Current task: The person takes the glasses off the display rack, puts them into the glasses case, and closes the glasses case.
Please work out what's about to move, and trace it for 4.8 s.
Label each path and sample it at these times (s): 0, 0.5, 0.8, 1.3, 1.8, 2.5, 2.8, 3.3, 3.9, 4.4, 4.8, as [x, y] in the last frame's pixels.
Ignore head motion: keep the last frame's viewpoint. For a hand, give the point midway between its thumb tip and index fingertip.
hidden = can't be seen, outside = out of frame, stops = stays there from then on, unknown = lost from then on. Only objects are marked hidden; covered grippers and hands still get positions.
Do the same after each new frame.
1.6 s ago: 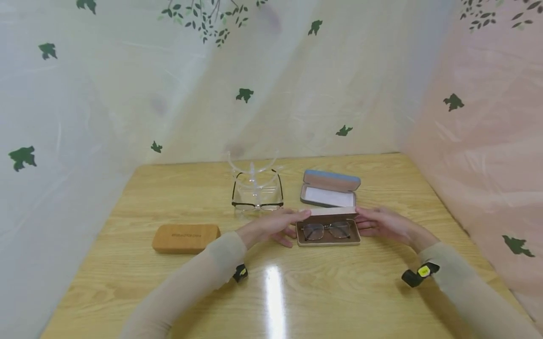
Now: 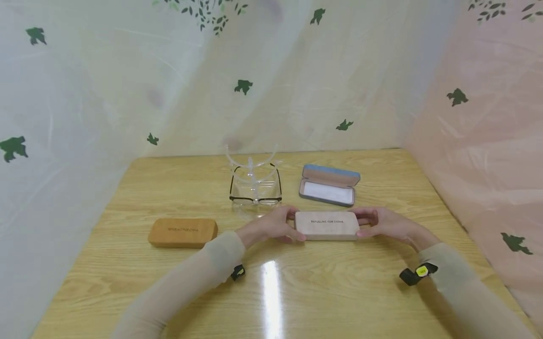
black half-rim glasses: [255, 200] [255, 200] [255, 200] [255, 200] [255, 200] [255, 200] [255, 200] [255, 200] [256, 204] [258, 208] [266, 216]
left hand: [306, 228] [303, 227] [302, 226] [291, 209] [239, 185] [228, 190] [232, 191] [235, 192] [232, 189] [232, 197] [238, 206]
right hand: [354, 223] [353, 222] [353, 219] [345, 198] [314, 186] [283, 184] [280, 187] [279, 189] [280, 187] [281, 188] [290, 190]

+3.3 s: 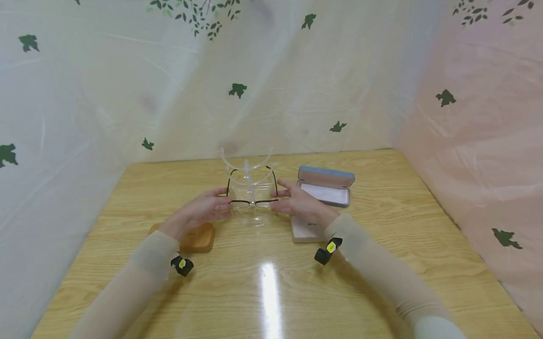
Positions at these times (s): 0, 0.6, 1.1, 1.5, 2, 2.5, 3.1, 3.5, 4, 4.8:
black half-rim glasses: [252, 202] [252, 206] [254, 210] [262, 218] [279, 235] [292, 238] [301, 222] stops
left hand: [232, 195] [228, 192] [229, 199] [235, 208] [246, 230] [260, 235] [272, 209] [276, 207] [277, 205] [283, 205]
right hand: [275, 191] [276, 188] [278, 190] [286, 192] [301, 205] [314, 208] [326, 198] stops

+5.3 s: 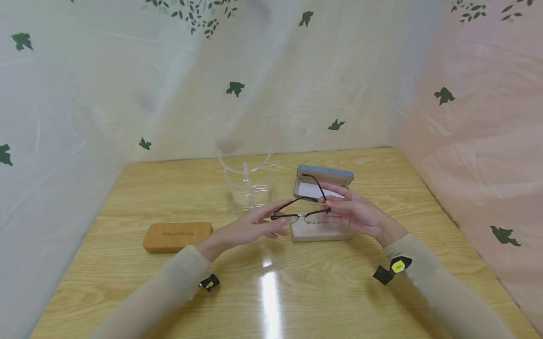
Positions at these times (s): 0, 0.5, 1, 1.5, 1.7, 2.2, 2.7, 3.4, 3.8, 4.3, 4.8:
black half-rim glasses: [302, 216] [301, 214] [300, 212] [301, 212] [301, 212] [300, 211] [302, 209] [304, 209] [307, 209] [310, 204] [320, 192]
left hand: [290, 209] [291, 209] [290, 207] [290, 208] [290, 207] [290, 204] [290, 204] [287, 206] [289, 209] [293, 204] [301, 192]
right hand: [325, 194] [321, 196] [321, 201] [321, 205] [321, 205] [320, 206] [321, 206] [323, 204] [327, 206] [330, 202] [338, 193]

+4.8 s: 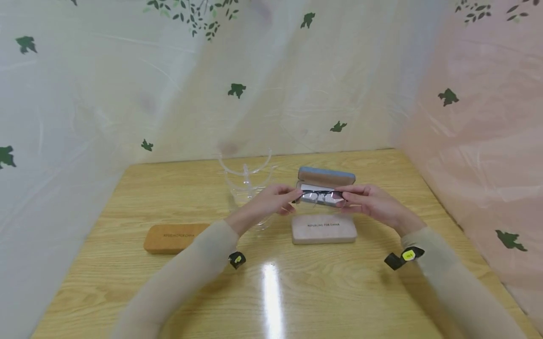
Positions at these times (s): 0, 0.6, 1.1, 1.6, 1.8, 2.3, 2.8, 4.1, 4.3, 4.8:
left hand: [302, 194] [304, 185] [306, 186] [307, 190] [306, 190] [305, 190] [300, 180] [305, 172] [305, 172] [306, 176]
right hand: [339, 195] [345, 190] [345, 190] [343, 190] [343, 191] [344, 188] [352, 175] [345, 173] stops

